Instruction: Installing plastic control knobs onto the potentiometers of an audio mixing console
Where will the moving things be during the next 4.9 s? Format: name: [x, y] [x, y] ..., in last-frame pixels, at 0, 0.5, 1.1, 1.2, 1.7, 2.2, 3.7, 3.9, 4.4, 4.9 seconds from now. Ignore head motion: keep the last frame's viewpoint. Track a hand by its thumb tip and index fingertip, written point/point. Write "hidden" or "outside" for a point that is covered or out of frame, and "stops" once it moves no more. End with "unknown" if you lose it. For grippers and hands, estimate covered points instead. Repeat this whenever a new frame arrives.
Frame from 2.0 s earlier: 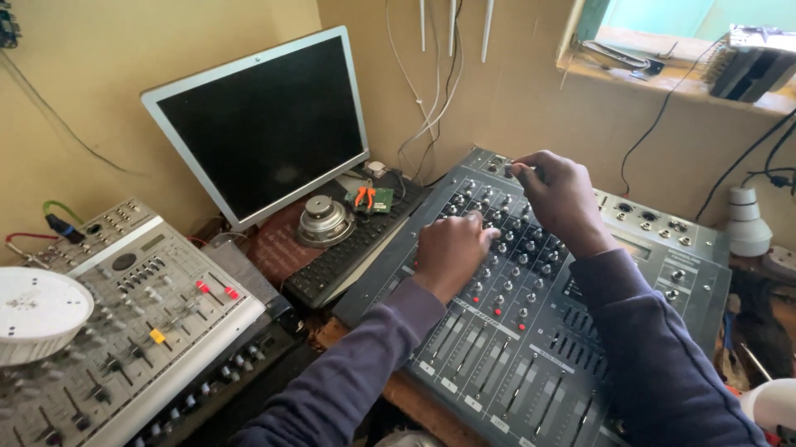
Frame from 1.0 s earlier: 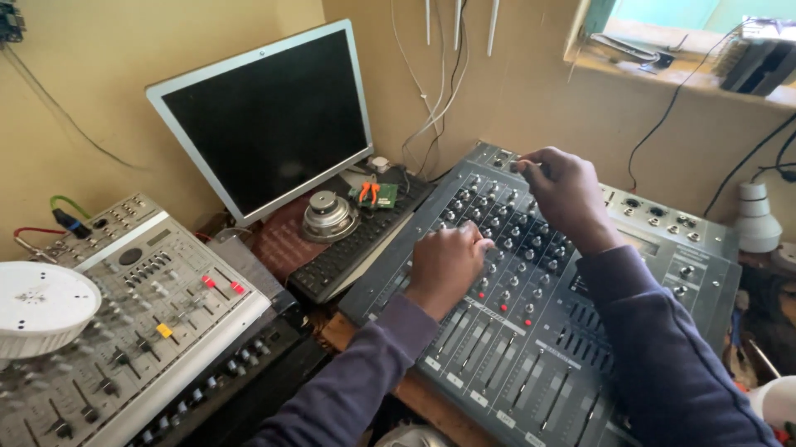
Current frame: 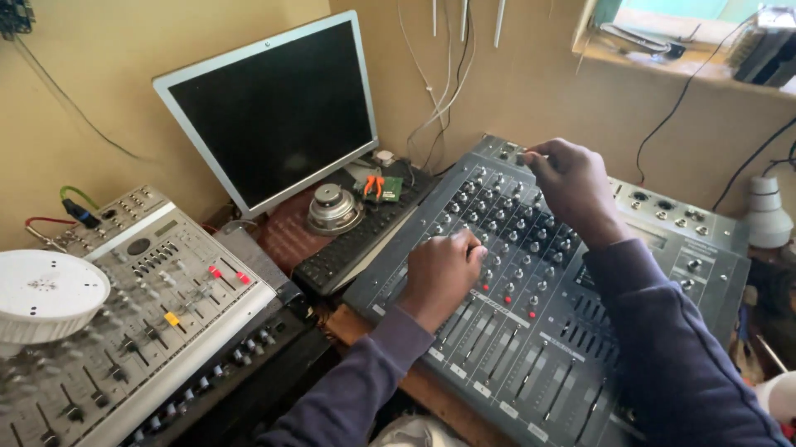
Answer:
left hand: [482, 253]/[473, 251] [486, 247]/[469, 254] [478, 267]/[460, 267] [478, 270]/[464, 261] [479, 272]/[470, 269] [495, 278]/[480, 274] stops

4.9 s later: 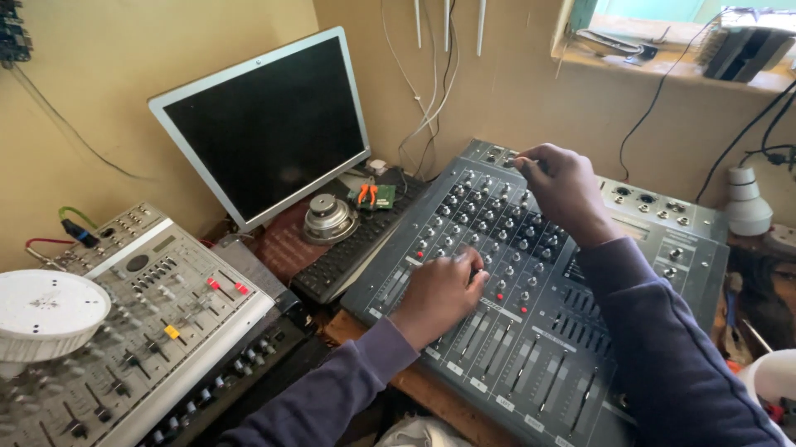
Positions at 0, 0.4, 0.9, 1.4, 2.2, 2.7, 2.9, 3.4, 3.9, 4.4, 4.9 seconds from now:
left hand: [484, 278]/[477, 272] [479, 280]/[475, 273] [483, 276]/[475, 260] [473, 280]/[475, 270] [480, 276]/[479, 266] [478, 270]/[481, 271] [481, 273]/[481, 268] [475, 272]/[487, 272] [481, 276]/[483, 265] [498, 263]/[472, 260] [495, 254]/[480, 255]
right hand: [519, 162]/[519, 157] [522, 161]/[521, 158] [521, 162]/[518, 159] [523, 160]/[519, 156] [525, 161]/[521, 157] [527, 163]/[523, 158] [530, 159]/[526, 154] stops

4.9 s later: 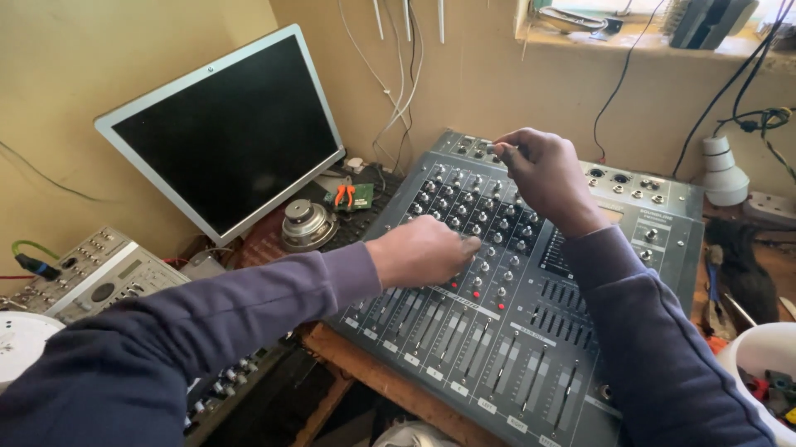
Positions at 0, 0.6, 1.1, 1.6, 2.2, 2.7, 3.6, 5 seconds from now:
left hand: [467, 251]/[454, 253] [473, 248]/[469, 236] [473, 238]/[461, 236] [477, 234]/[457, 230] [480, 227]/[466, 224] [486, 215]/[479, 196] [486, 211]/[476, 215] [502, 181]/[485, 181]

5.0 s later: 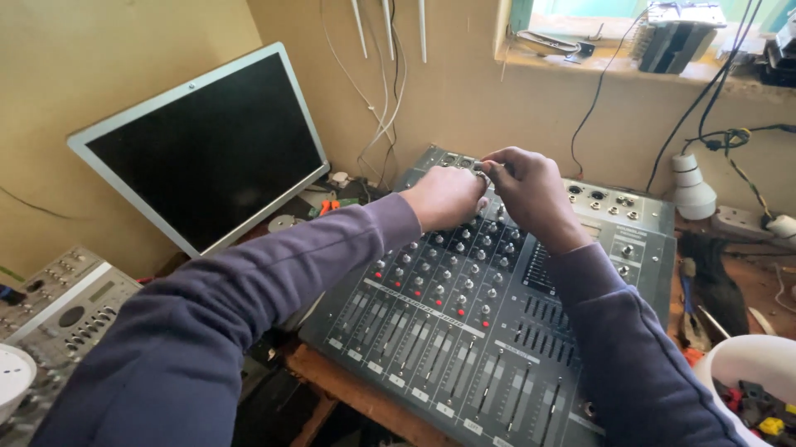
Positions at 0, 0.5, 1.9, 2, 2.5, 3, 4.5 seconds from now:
small metal-tipped knob piece: [481, 166] [493, 157] [513, 151] stops
left hand: [484, 199]/[468, 198] [483, 198]/[472, 200] [503, 201]/[497, 212] [503, 199]/[497, 210] [515, 214]/[508, 218] [529, 208]/[517, 215] [496, 227]/[480, 231]
right hand: [487, 163]/[485, 159] [498, 155]/[496, 150] [520, 151]/[514, 147] [519, 150]/[515, 147] [527, 148]/[522, 144] stops

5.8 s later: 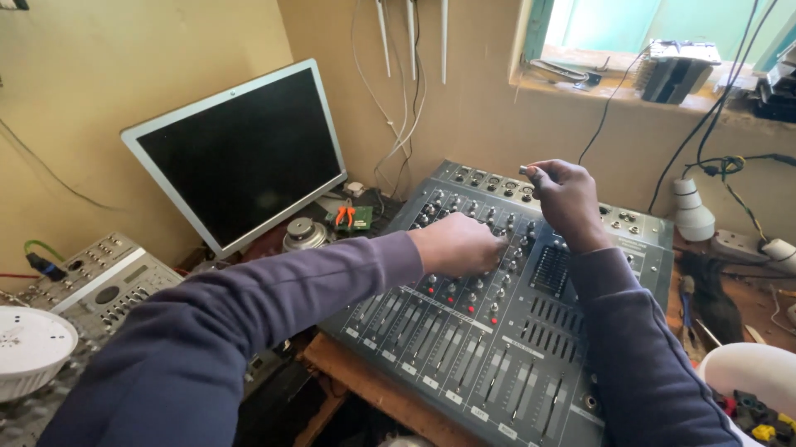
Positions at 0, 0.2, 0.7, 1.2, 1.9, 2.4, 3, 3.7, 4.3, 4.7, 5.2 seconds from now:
left hand: [493, 256]/[484, 255] [497, 254]/[481, 256] [491, 253]/[481, 261] [490, 266]/[470, 273] [484, 286]/[468, 281] [482, 286]/[473, 277] [479, 298]/[460, 300] [470, 296]/[466, 293] [495, 308]/[493, 297] [496, 307]/[499, 296] [510, 289]/[494, 278]

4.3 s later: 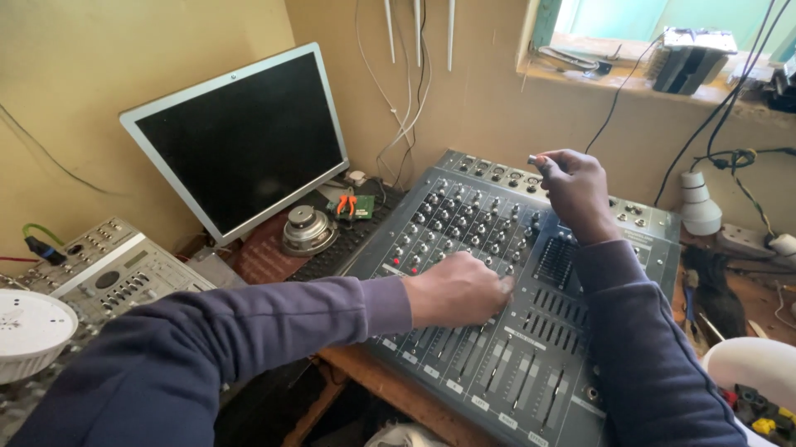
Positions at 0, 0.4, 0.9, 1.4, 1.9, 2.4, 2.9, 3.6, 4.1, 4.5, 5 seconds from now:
left hand: [499, 298]/[497, 288] [500, 298]/[503, 287] [515, 280]/[498, 269] [513, 277]/[495, 280] [511, 282]/[498, 280] [519, 270]/[503, 262] [525, 269]/[502, 267] [517, 259]/[502, 257] [513, 259]/[503, 260] [531, 243]/[517, 234] [529, 246]/[516, 242]

